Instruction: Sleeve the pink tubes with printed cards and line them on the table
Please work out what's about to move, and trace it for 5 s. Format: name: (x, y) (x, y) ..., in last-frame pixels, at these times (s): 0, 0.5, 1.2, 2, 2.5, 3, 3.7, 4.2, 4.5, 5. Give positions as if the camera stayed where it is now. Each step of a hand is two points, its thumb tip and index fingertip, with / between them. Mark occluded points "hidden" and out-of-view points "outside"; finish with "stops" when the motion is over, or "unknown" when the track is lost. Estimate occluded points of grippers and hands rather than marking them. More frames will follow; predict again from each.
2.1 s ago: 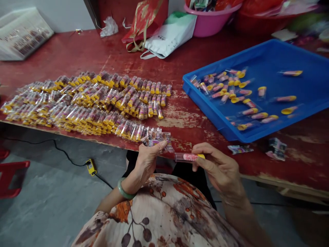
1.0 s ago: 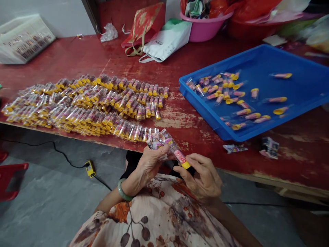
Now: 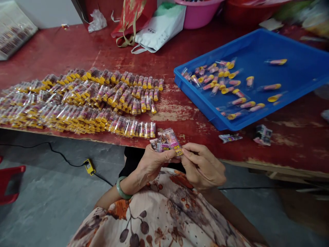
stack of printed card sleeves: (158, 144) (156, 142) (157, 145) (155, 143) (144, 132) (136, 141) (137, 129) (130, 132) (138, 138) (144, 141)
pink tube with yellow cap: (174, 143) (171, 139) (173, 144) (169, 143) (159, 128) (154, 83) (160, 86) stops
pink tube with yellow cap: hidden hidden hidden hidden hidden hidden (195, 77) (180, 166) (179, 163) (178, 157)
left hand: (179, 151)/(175, 147) (175, 147)/(172, 144) (173, 153)/(173, 149) (169, 150)/(169, 147) (155, 132)/(156, 132) (137, 132)/(146, 134) (144, 128)/(147, 129) (137, 128)/(138, 128) (144, 133)/(145, 134) (149, 137)/(148, 136)
right hand: (184, 152)/(180, 153) (181, 150)/(178, 148) (179, 156)/(175, 130) (174, 158)/(171, 132) (155, 125)/(157, 117) (151, 75)/(155, 76) (190, 75)/(194, 73) (184, 159)/(182, 160) unknown

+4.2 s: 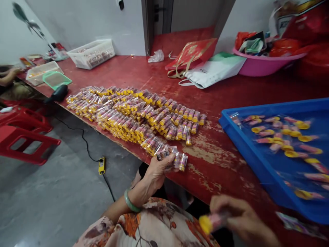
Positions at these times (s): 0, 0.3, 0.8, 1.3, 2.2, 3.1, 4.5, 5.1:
stack of printed card sleeves: (167, 155) (173, 165) (179, 171) (183, 169) (182, 171) (181, 174) (193, 189) (195, 190)
pink tube with yellow cap: (213, 222) (215, 218) (220, 212) (218, 194) (229, 209) (222, 201) (213, 196) (215, 200)
left hand: (177, 155)/(174, 154) (183, 164)/(181, 164) (188, 171)/(184, 167) (193, 170)/(188, 168) (193, 173)/(188, 172) (194, 173)/(189, 174) (216, 208)/(209, 194) (218, 214)/(211, 205)

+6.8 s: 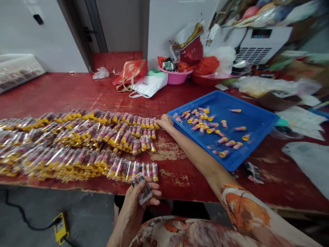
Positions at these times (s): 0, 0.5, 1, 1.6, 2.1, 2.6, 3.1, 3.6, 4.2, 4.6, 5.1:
stack of printed card sleeves: (142, 188) (158, 183) (180, 183) (173, 188) (169, 184) (174, 184) (174, 186) (172, 186) (174, 188) (177, 191) (174, 191)
pink tube with yellow cap: hidden (212, 144) (241, 171) (201, 181) (209, 200) (208, 209) (204, 209) (207, 211) (212, 218) (200, 215) (201, 205)
left hand: (147, 180)/(150, 179) (166, 178)/(166, 178) (196, 186)/(182, 178) (188, 193)/(181, 183) (183, 188)/(176, 182) (187, 183)/(180, 185) (187, 184)/(181, 185) (183, 183)/(177, 181) (186, 185)/(180, 184) (194, 195)/(184, 191) (185, 189)/(180, 185)
right hand: (157, 118)/(161, 118) (207, 144)/(207, 143) (240, 176)/(239, 174) (186, 186)/(191, 183) (207, 195)/(200, 184) (205, 213)/(209, 206) (202, 215)/(209, 212) (203, 215)/(212, 213) (209, 221)/(214, 216) (197, 209)/(190, 203) (201, 201)/(197, 199)

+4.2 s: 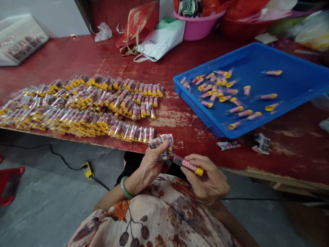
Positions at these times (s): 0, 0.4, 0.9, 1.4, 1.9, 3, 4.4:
stack of printed card sleeves: (160, 143) (162, 146) (161, 146) (161, 148) (160, 149) (159, 151) (160, 155)
pink tube with yellow cap: (188, 165) (180, 164) (183, 157) (190, 163) (188, 166) (174, 156) (174, 152)
left hand: (170, 140)/(167, 141) (176, 149)/(170, 147) (171, 144)/(168, 143) (171, 144)/(167, 143) (171, 144)/(168, 147) (171, 149)/(170, 147) (176, 157)/(173, 157)
right hand: (185, 168)/(189, 163) (178, 160)/(174, 156) (184, 154)/(181, 154) (186, 165)/(189, 162) (184, 167)/(185, 164) (184, 170)/(182, 161) (177, 166)/(174, 165)

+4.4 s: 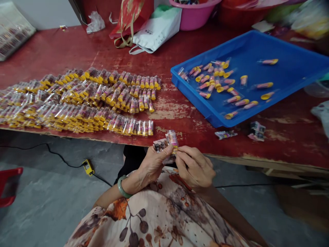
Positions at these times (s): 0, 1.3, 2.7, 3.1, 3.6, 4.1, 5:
stack of printed card sleeves: (160, 145) (154, 144) (135, 141) (134, 139) (136, 141) (136, 140) (133, 142)
pink tube with yellow cap: (173, 141) (169, 144) (149, 137) (150, 135) (150, 136) (149, 136) (150, 122)
left hand: (176, 146)/(173, 147) (165, 145)/(169, 146) (143, 142)/(146, 138) (142, 139)/(146, 136) (148, 141)/(147, 137) (147, 141)/(147, 138) (139, 136)/(145, 138)
right hand: (177, 155)/(175, 154) (168, 140)/(169, 131) (148, 133)/(149, 125) (150, 132)/(152, 122) (148, 133)/(151, 124) (148, 132)/(151, 125) (149, 117)/(151, 113)

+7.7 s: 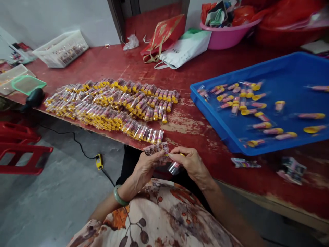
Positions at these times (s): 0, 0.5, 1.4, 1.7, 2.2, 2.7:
stack of printed card sleeves: (156, 150) (140, 150) (135, 146) (138, 146) (140, 144) (152, 145)
pink tube with yellow cap: (176, 165) (172, 164) (156, 154) (156, 154) (152, 148) (166, 145)
left hand: (165, 150)/(163, 146) (147, 146)/(146, 145) (144, 145)/(145, 143) (144, 143)/(148, 143) (150, 142)/(151, 143) (163, 145)/(165, 145)
right hand: (169, 154)/(169, 157) (172, 167)/(169, 160) (156, 163)/(148, 160) (157, 163)/(149, 157) (158, 157)/(153, 150) (173, 156)/(168, 149)

